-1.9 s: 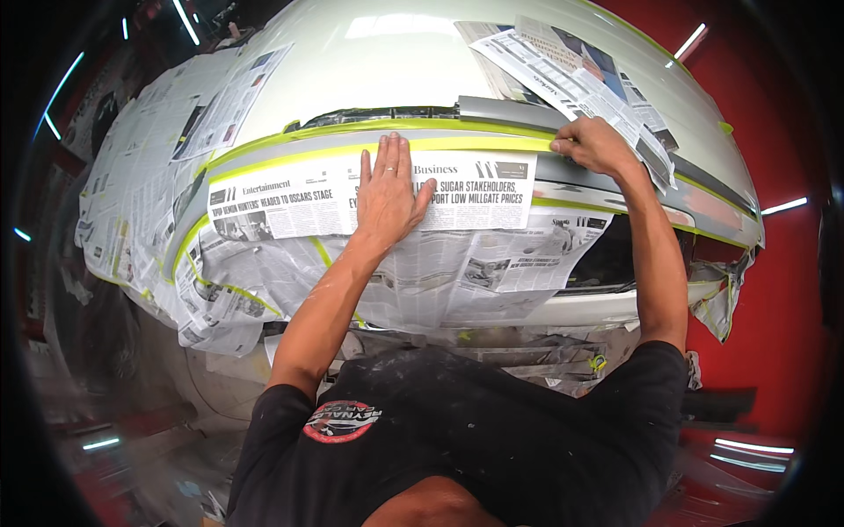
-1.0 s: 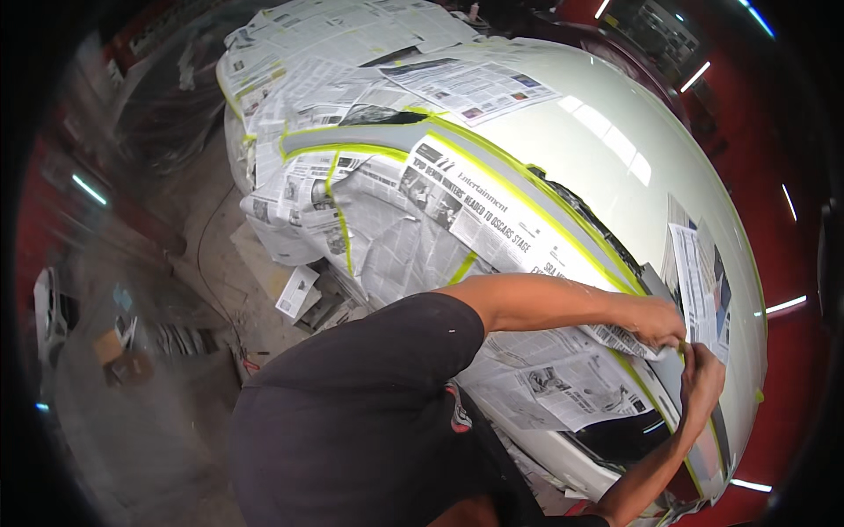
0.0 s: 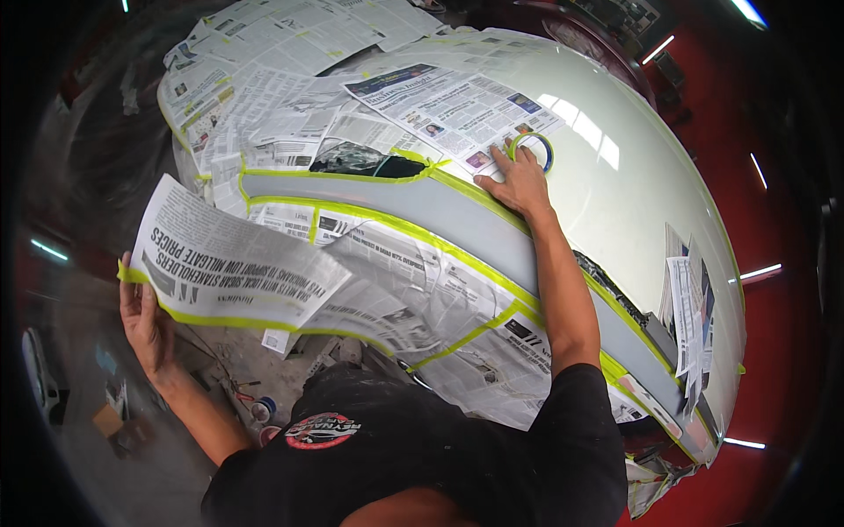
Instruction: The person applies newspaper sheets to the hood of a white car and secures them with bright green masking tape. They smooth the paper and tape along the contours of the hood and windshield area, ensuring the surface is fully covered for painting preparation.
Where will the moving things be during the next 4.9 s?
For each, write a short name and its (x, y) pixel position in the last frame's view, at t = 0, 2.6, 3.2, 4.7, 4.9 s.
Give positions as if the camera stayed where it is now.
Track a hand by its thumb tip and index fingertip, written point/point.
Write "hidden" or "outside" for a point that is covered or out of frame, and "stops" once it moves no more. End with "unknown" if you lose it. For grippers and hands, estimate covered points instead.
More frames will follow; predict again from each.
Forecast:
newspaper sheet edged with green tape: (297, 292) (410, 79) (364, 124) (390, 162) (386, 158)
roll of green masking tape: (531, 153) (557, 142) (506, 115) (538, 178) (539, 179)
left hand: (148, 279)/(132, 248) (278, 87)/(274, 89) (264, 144)/(261, 149) (281, 180)/(277, 188) (281, 178)/(277, 184)
right hand: (480, 181)/(494, 150) (510, 143)/(522, 136) (441, 137)/(478, 125) (516, 192)/(541, 211) (517, 193)/(541, 215)

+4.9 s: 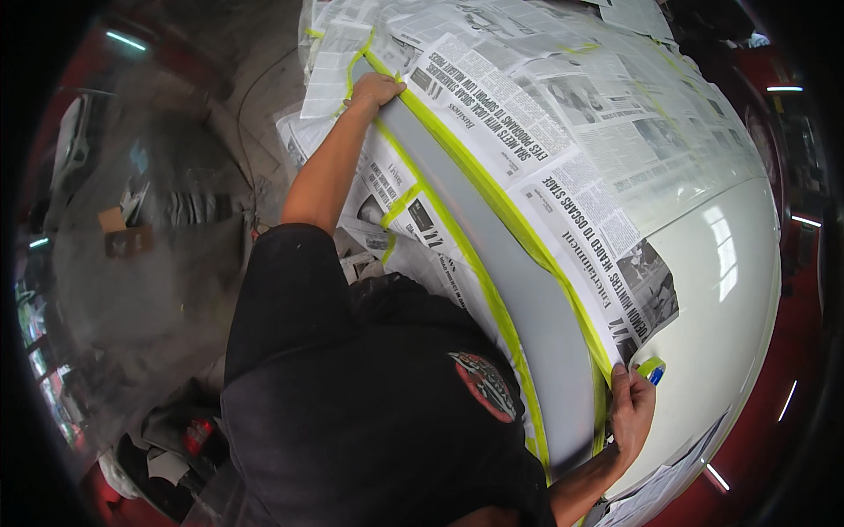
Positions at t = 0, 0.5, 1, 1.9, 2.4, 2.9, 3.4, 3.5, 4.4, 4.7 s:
newspaper sheet edged with green tape: (541, 178) (544, 173) (531, 175) (556, 200) (577, 220) (572, 216) (557, 206) (555, 205) (551, 194) (547, 181)
roll of green masking tape: (650, 373) (652, 374) (653, 374) (660, 370) (696, 353) (693, 322) (683, 315) (682, 315) (690, 343) (692, 347)
left hand: (403, 86)/(394, 87) (408, 92)/(391, 86) (410, 93)/(404, 91) (500, 226)/(539, 144) (524, 266)/(579, 173) (523, 261)/(576, 173) (539, 260)/(580, 179) (539, 259)/(578, 180) (573, 239)/(557, 168) (601, 234)/(637, 232)
right hand: (623, 365)/(617, 399) (619, 366)/(610, 387) (615, 363)/(605, 370) (627, 362)/(616, 358) (655, 344)/(649, 356) (662, 312)/(654, 330) (654, 300)/(651, 312) (652, 297)/(649, 310) (663, 318)/(670, 324) (688, 335)/(720, 335)

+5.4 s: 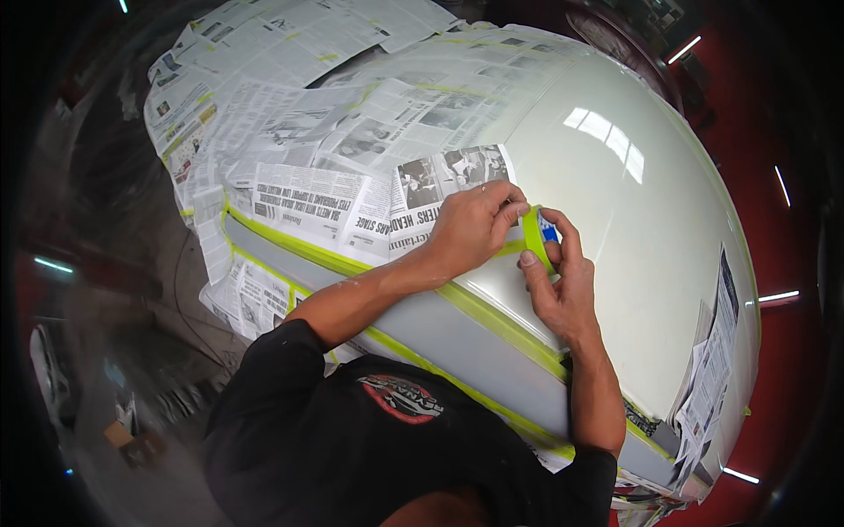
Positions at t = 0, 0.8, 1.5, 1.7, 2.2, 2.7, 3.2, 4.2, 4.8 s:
roll of green masking tape: (541, 238) (591, 225) (589, 234) (594, 225) (548, 226) (557, 222) (544, 231) (549, 229) (597, 216)
short strip of green tape: hidden (463, 151) (463, 174) stops
short strip of green tape: hidden hidden hidden hidden hidden hidden hidden (515, 217) (334, 148)
left hand: (518, 212)/(517, 201) (471, 150)/(451, 147) (465, 174)/(439, 134) (459, 162)/(441, 129) (531, 245)/(544, 211) (537, 252)/(547, 238) (527, 231)/(522, 224) (506, 213)/(504, 204) (333, 149)/(321, 139)
right hand: (531, 254)/(548, 209) (578, 219)/(604, 194) (572, 225)/(611, 200) (574, 231)/(610, 193) (532, 246)/(572, 190) (544, 248)/(573, 192) (537, 250)/(556, 199) (546, 249)/(543, 220) (607, 216)/(599, 221)

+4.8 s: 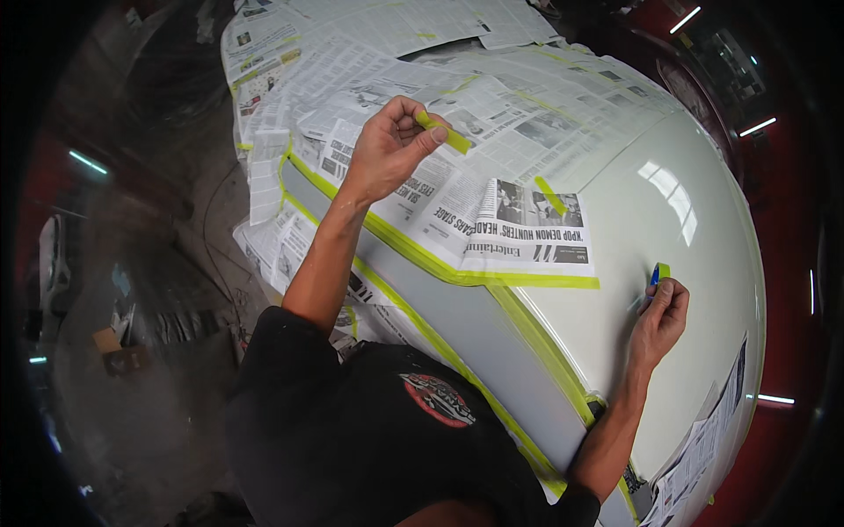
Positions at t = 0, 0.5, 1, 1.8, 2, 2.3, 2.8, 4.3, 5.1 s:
roll of green masking tape: (659, 278) (650, 275) (649, 276) (631, 272) (620, 275) (620, 277) (634, 270) (633, 265) (596, 276)
short strip of green tape: (444, 133) (382, 138) (396, 140) stops
short strip of green tape: hidden hidden hidden hidden hidden hidden (611, 286) (487, 195) (485, 187)
left hand: (442, 134)/(430, 119) (380, 145)/(385, 129) (394, 153)/(398, 137) (427, 121)/(415, 100) (570, 248)/(583, 209) (585, 285)/(599, 266) (583, 296)/(593, 294) (486, 190)/(487, 119) (568, 282)/(572, 267)
right hand: (668, 282)/(659, 283) (650, 281)/(646, 281) (649, 282)/(645, 284) (621, 283)/(656, 251) (596, 293)/(639, 259) (589, 292)/(632, 259) (631, 282)/(629, 281) (628, 273)/(628, 273) (578, 290)/(606, 253)

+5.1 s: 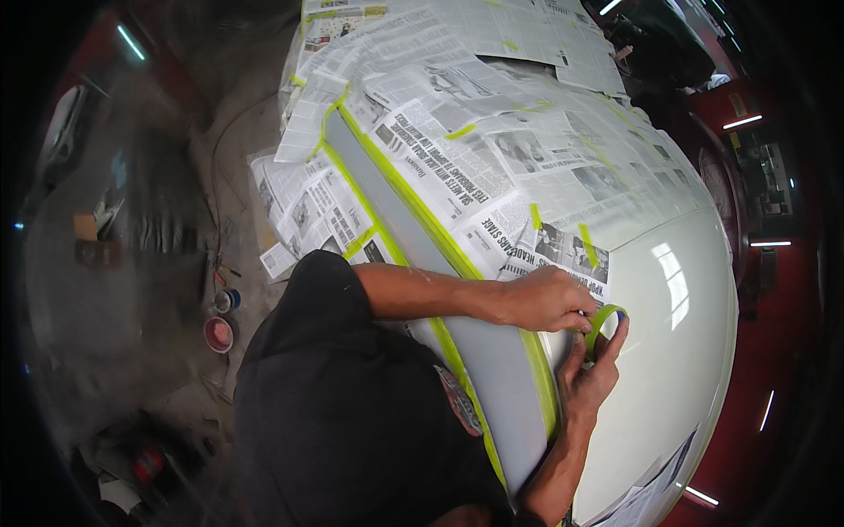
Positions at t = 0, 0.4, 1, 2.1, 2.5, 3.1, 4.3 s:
roll of green masking tape: (607, 332) (624, 332) (640, 331) (634, 340) stops
short strip of green tape: hidden (603, 341) (403, 100) (389, 115) (390, 117) (395, 120) (402, 113)
left hand: (583, 329)/(589, 317) (578, 339)/(580, 332) (407, 90)/(392, 89) (405, 126)/(380, 118) (402, 126)/(371, 112) (398, 112)/(375, 107) (403, 204)/(404, 199)
right hand: (586, 339)/(623, 316) (622, 343)/(623, 337) (644, 336)/(640, 336) (621, 339)/(622, 342) stops

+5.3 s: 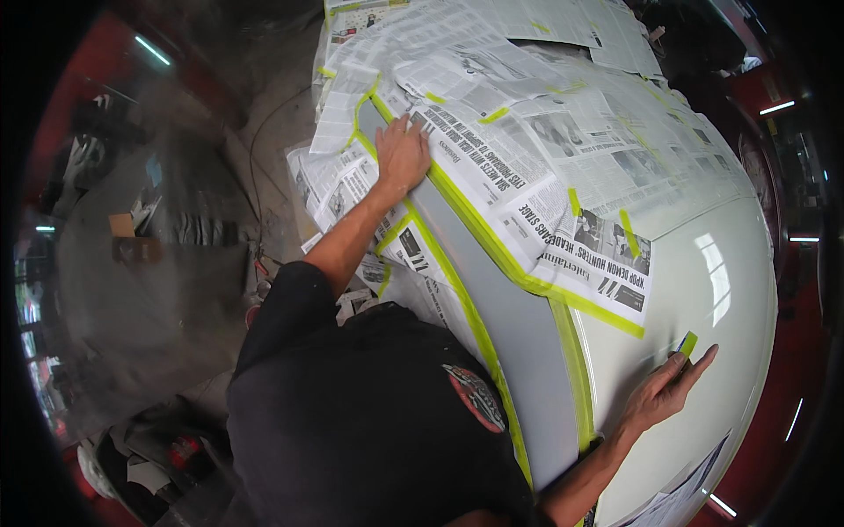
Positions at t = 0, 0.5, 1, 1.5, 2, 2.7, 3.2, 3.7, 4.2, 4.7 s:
roll of green masking tape: (686, 348) (678, 344) (640, 334) (650, 328) (686, 331) (672, 342) (675, 339) (672, 340) stops
short strip of green tape: hidden hidden hidden (631, 331) (481, 130) (422, 122) (414, 117) stops
left hand: (424, 138)/(417, 129) (422, 130)/(414, 128) (612, 351)/(641, 308) (626, 332)/(626, 329) (481, 128)/(472, 128) (424, 124)/(410, 120) (407, 116)/(378, 107) (400, 110)/(398, 108) (485, 228)/(473, 174) (528, 287)/(568, 201)
right hand: (682, 357)/(709, 346) (675, 352)/(712, 345) (620, 341)/(665, 322) (645, 342)/(658, 324) (687, 345)/(681, 342) (668, 349)/(665, 350) (662, 341)/(663, 344) (669, 346)/(668, 348) (672, 344)/(672, 347) (664, 339)/(669, 340)

